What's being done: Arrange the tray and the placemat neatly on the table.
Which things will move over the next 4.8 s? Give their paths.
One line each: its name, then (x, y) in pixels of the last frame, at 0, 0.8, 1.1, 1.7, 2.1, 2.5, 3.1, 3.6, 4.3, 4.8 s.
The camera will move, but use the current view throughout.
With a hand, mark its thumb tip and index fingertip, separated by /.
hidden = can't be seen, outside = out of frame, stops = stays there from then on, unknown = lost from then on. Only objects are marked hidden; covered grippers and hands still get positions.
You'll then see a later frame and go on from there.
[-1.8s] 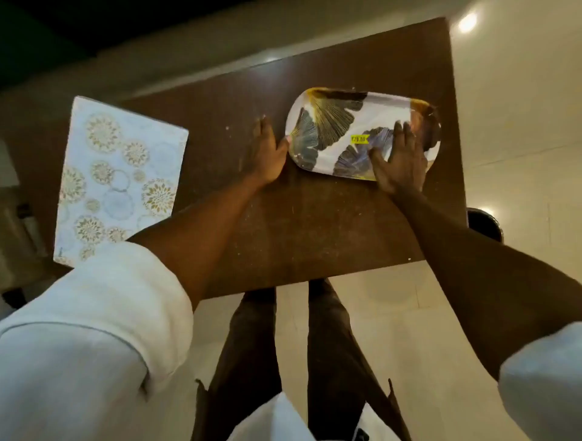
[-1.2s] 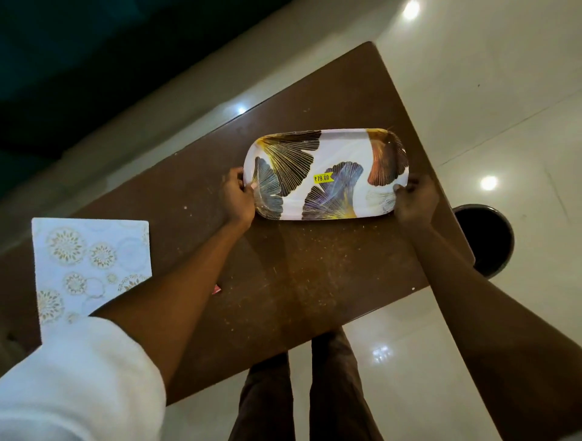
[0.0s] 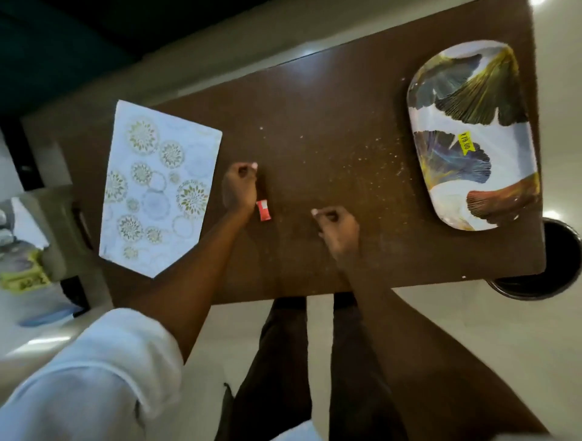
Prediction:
white and gold placemat: (156, 186) (156, 186) (156, 186) (156, 186) (156, 186) (170, 191) (177, 186) (230, 179) (271, 188) (273, 184)
small red candy wrapper: (264, 210) (307, 219) (398, 237) (447, 247) (445, 254) stops
left hand: (254, 166)/(253, 172) (305, 218)/(303, 215) (398, 238)/(399, 234) (437, 253)/(435, 246) (349, 226)/(345, 223) (188, 222)/(155, 220) (187, 222)/(143, 228) (214, 234)/(176, 195) (237, 236)/(206, 204) (228, 249)/(195, 210)
right hand: (315, 210)/(319, 213) (312, 218)/(312, 214) (407, 238)/(408, 233) (451, 250)/(462, 250) (371, 227)/(377, 225) (232, 198)/(241, 183) (178, 190)/(174, 148) (238, 216)/(264, 182) (287, 235)/(318, 197) (285, 228)/(318, 184)

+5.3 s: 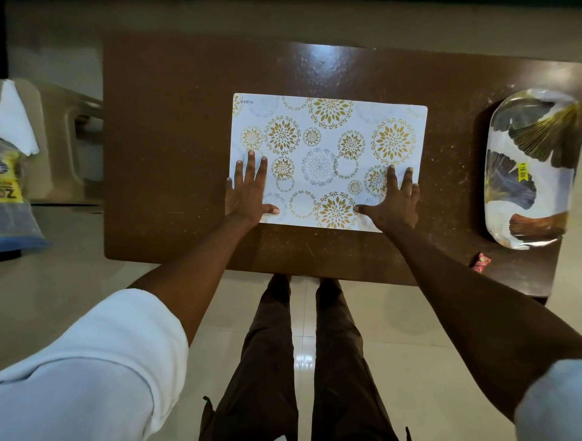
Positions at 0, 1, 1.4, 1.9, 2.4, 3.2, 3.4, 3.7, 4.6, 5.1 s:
leaf-patterned tray: (531, 169) (531, 169) (531, 169) (531, 169) (525, 171) (477, 128) (405, 108) (322, 140) (325, 168) (325, 165)
left hand: (281, 209)/(263, 158) (281, 207)/(264, 154) (302, 194)/(282, 143) (498, 138)/(485, 108) (527, 112)/(523, 98) (418, 61)/(417, 67) (328, 71)/(327, 80) (244, 131)/(244, 131) (253, 152)/(252, 160) (253, 151)/(253, 159)
right hand: (353, 206)/(393, 168) (353, 204)/(394, 167) (370, 193)/(414, 164) (573, 228)/(567, 244) (533, 245)/(530, 253) (530, 192)/(536, 185) (478, 156)/(482, 145) (405, 146)/(401, 133) (404, 173)/(402, 161) (404, 169)/(402, 156)

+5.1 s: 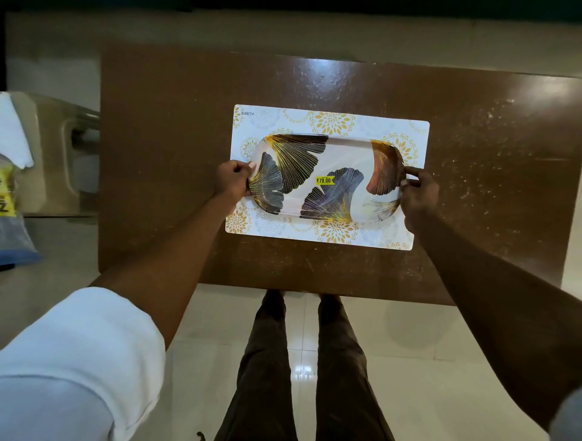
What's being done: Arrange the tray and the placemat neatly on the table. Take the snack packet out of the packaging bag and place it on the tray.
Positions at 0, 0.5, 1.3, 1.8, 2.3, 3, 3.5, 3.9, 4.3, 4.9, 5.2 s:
leaf-patterned tray: (326, 178) (328, 177) (328, 177) (311, 168) stops
yellow twin snack packet: (7, 193) (7, 193) (7, 193) (7, 193) (7, 193) (7, 193) (7, 193) (7, 193) (7, 193) (7, 193) outside
left hand: (252, 164)/(252, 173) (238, 163)/(238, 162) (247, 188)/(244, 164) (241, 181)/(240, 174) (287, 186)/(282, 194) unknown
right hand: (406, 183)/(404, 170) (414, 183)/(420, 170) (402, 200)/(418, 171) (406, 190)/(415, 174) (396, 203)/(393, 205) unknown

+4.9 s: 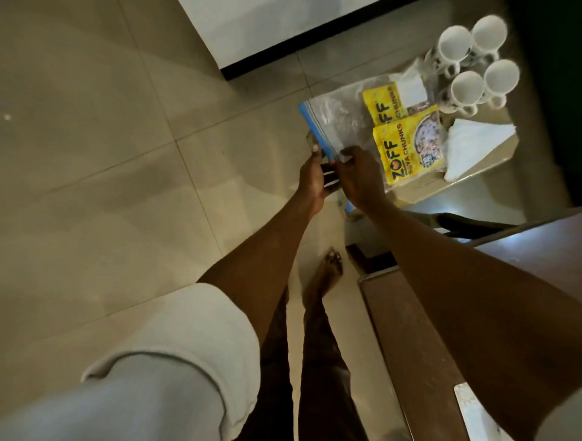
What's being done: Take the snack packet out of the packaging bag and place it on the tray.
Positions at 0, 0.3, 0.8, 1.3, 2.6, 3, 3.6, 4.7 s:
clear zip bag with blue seal: (373, 136) (394, 127) outside hidden hidden hidden hidden hidden
yellow twin snack packet: (403, 132) (410, 127) (399, 22) hidden hidden outside outside outside
left hand: (322, 148)/(338, 158) (360, 122)/(362, 136) unknown
right hand: (335, 157)/(343, 153) (365, 133)/(359, 140) unknown

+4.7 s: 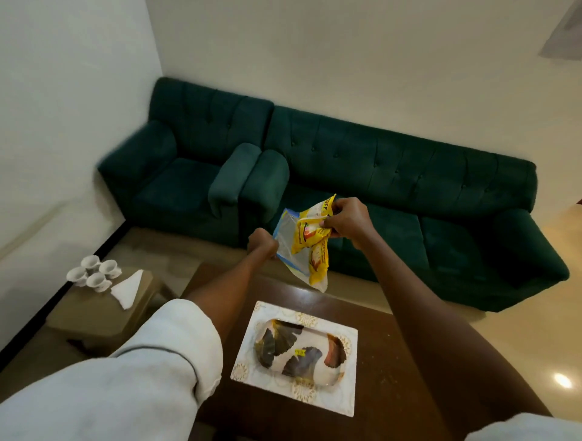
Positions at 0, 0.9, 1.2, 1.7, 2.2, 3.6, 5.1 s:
clear zip bag with blue seal: (296, 250) (205, 335) stops
yellow twin snack packet: (316, 236) (252, 295) (268, 287) (310, 270) (323, 247) (278, 338) (277, 336)
left hand: (273, 243)/(270, 242) (181, 373)/(185, 372) (245, 314)/(243, 310) (305, 261)/(307, 267) (319, 249)/(317, 248) (267, 336)/(264, 326) (262, 338)/(260, 330)
right hand: (323, 225)/(328, 219) (264, 290)/(262, 282) (278, 286)/(275, 280) (306, 257)/(311, 257) (348, 243)/(363, 249) (292, 342)/(293, 338) (287, 340)/(292, 334)

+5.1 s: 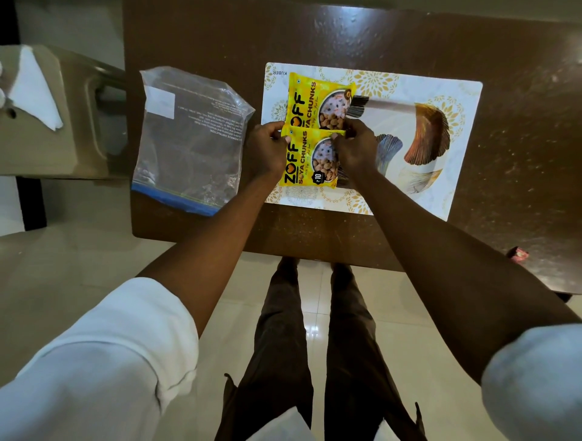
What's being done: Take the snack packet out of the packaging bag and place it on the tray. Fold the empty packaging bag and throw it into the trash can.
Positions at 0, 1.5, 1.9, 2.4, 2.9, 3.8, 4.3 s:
clear zip bag with blue seal: (191, 141) (191, 141) (191, 141) (191, 141) (196, 140) (162, 113) hidden

